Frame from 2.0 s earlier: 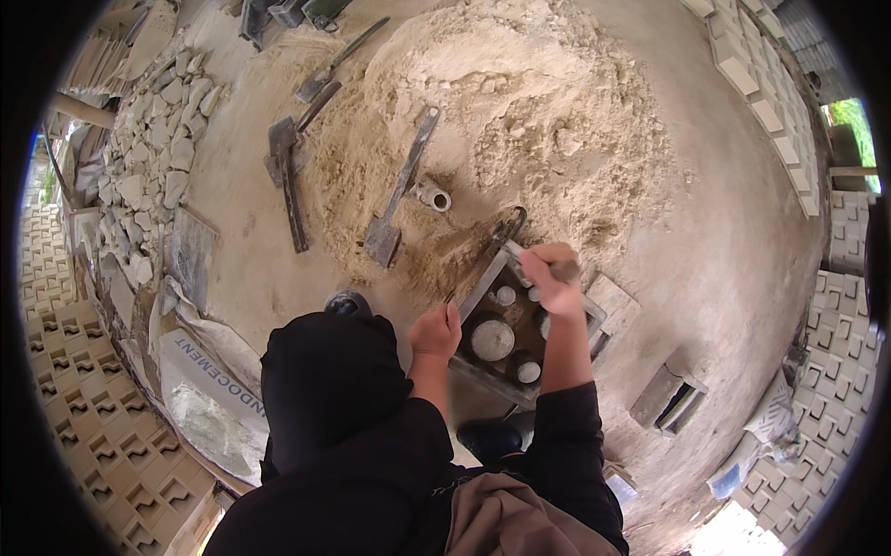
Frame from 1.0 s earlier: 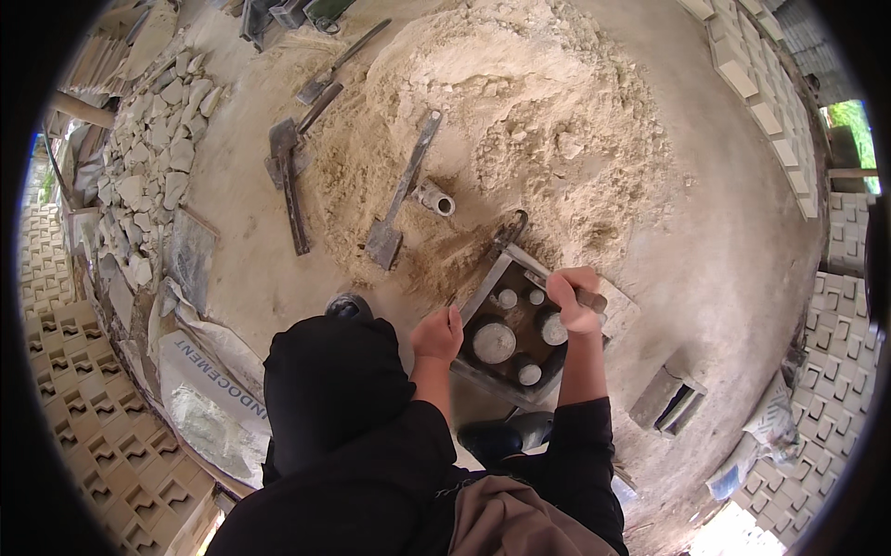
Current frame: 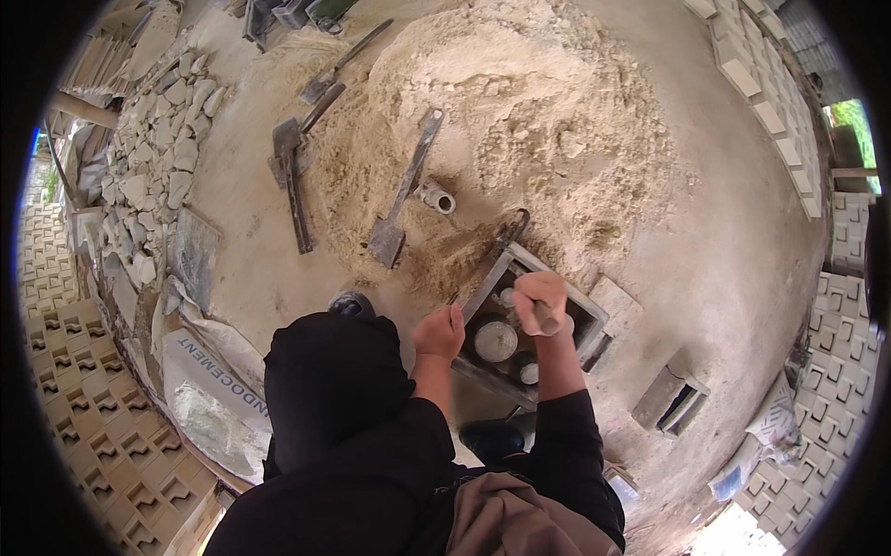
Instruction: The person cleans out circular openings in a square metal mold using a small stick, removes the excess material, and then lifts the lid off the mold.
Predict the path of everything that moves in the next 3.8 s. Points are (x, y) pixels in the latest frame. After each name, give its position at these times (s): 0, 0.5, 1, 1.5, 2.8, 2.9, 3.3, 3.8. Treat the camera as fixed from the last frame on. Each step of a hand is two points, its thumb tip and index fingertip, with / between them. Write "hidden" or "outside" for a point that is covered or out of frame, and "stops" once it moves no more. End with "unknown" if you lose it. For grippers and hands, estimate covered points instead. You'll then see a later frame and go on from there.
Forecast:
wooden tamper with flat head: (540, 309) (543, 296) (548, 358) (544, 333) (542, 340) (527, 330) (533, 339) (545, 353)
right hand: (517, 292)/(535, 302) (534, 285)/(543, 303) (543, 345)/(542, 357) (539, 323)/(538, 324) (533, 327)/(530, 336) (520, 320)/(520, 332) (530, 328)/(528, 344) (551, 337)/(540, 353)

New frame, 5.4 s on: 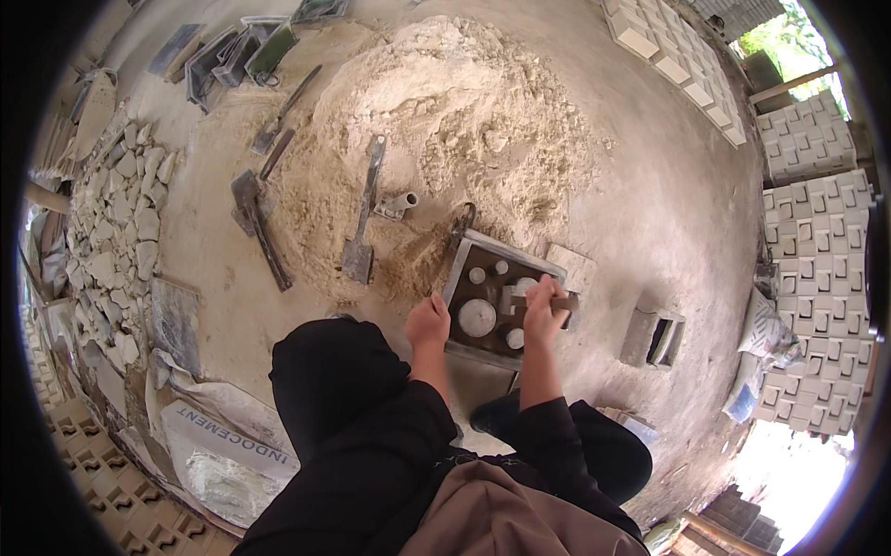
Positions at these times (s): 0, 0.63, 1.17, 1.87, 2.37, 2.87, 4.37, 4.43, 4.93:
wooden tamper with flat head: (537, 302) (545, 276) (534, 314) (533, 339) (539, 326) (537, 323) (520, 292) (521, 296) (511, 298)
right hand: (548, 282)/(539, 303) (555, 247)/(545, 271) (538, 287)/(527, 310) (541, 318)/(532, 338) (543, 299)/(534, 316) (547, 301)/(535, 321) (523, 280)/(526, 301) (514, 289)/(523, 305) (500, 280)/(509, 298)

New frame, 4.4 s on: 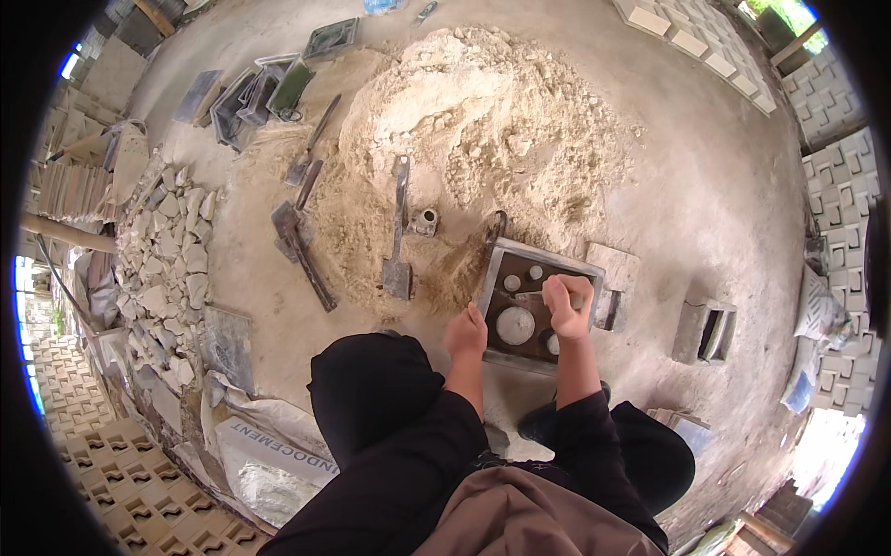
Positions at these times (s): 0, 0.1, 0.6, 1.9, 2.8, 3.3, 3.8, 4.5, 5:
wooden tamper with flat head: (548, 296) (548, 300) (540, 303) (552, 309) (513, 312) (513, 276) (519, 259) (528, 265) (538, 262)
right hand: (550, 283)/(556, 304) (540, 294)/(552, 310) (527, 286)/(537, 303) (556, 287)/(555, 311) (502, 304)/(520, 309) (502, 251)/(510, 267) (502, 229)/(517, 247) (519, 233)/(523, 256) (534, 233)/(535, 253)

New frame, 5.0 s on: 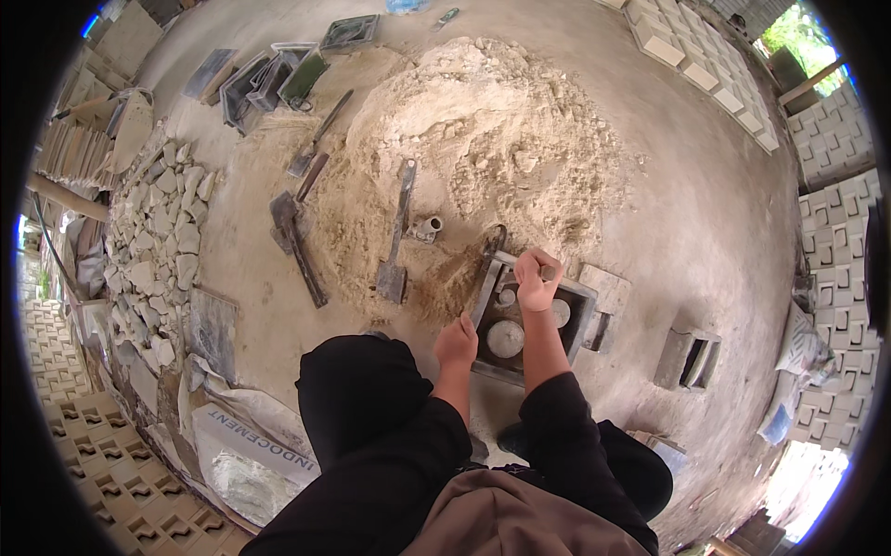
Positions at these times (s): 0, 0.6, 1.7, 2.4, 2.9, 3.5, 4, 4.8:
wooden tamper with flat head: (530, 279) (512, 303) (510, 326) (512, 323) (506, 309) (513, 320) (512, 322) (501, 325)
right hand: (529, 252)/(528, 271) (500, 283)/(506, 307) (503, 315)/(508, 330) (504, 309)/(511, 323) (494, 294)/(506, 306) (516, 302)/(515, 317) (510, 306)/(513, 323) (491, 312)/(505, 326)

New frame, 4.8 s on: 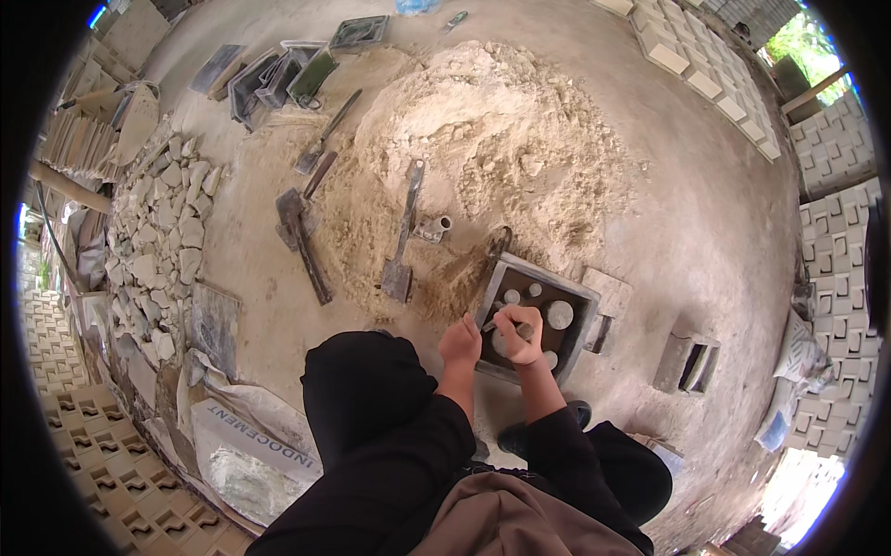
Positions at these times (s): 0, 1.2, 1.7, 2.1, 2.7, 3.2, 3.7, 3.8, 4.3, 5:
wooden tamper with flat head: (507, 327) (515, 330) (510, 308) (519, 322) (524, 333) (543, 334) (541, 333) (560, 331) (614, 303) (623, 334)
left hand: (468, 315)/(470, 332) (460, 296)/(459, 307) (457, 283)/(466, 286) (497, 284)/(488, 280) (541, 268)/(533, 262) (550, 267)/(538, 258) (548, 274)/(539, 267) (544, 271)/(534, 265) (465, 311)/(450, 281) (461, 294)/(445, 284)
right hand: (498, 314)/(511, 328) (521, 320)/(524, 338) (504, 288)/(505, 302) (513, 299)/(506, 311) (544, 324)/(535, 347) (565, 328)/(555, 353) (566, 312)/(549, 339) (618, 303)/(592, 331) (608, 289)/(608, 290) (627, 324)/(633, 326)

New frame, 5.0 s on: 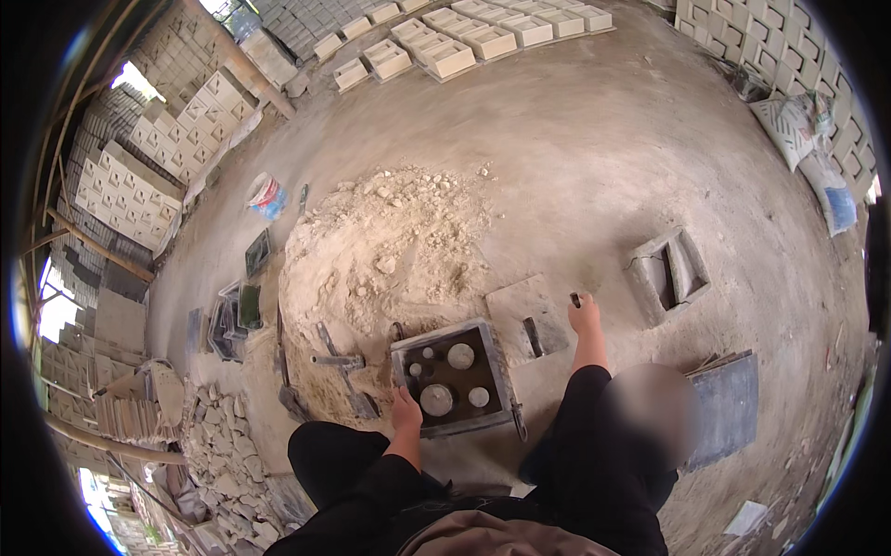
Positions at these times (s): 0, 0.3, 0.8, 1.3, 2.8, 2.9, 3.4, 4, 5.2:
wooden tamper with flat head: (578, 311) (584, 340) stops
square metal plate with handle: (528, 320) (520, 319) (481, 270) (409, 304) (375, 295) (395, 332) (461, 391) (460, 394) (448, 394)
left hand: (404, 388)/(398, 387) (406, 392)/(407, 399) (419, 393)/(419, 400) (419, 396)/(421, 403) (420, 387)/(423, 392) (421, 385)/(424, 388) (415, 365)/(426, 360) (421, 364)/(438, 357) (431, 351)/(446, 337)
right hand: (571, 302)/(583, 297) (529, 334)/(537, 342) (506, 270)/(517, 274) (430, 293)/(437, 298) (419, 294)/(426, 302) (446, 323)/(453, 329) (485, 382)/(494, 370) (489, 385)/(494, 391) (479, 388)/(489, 396)

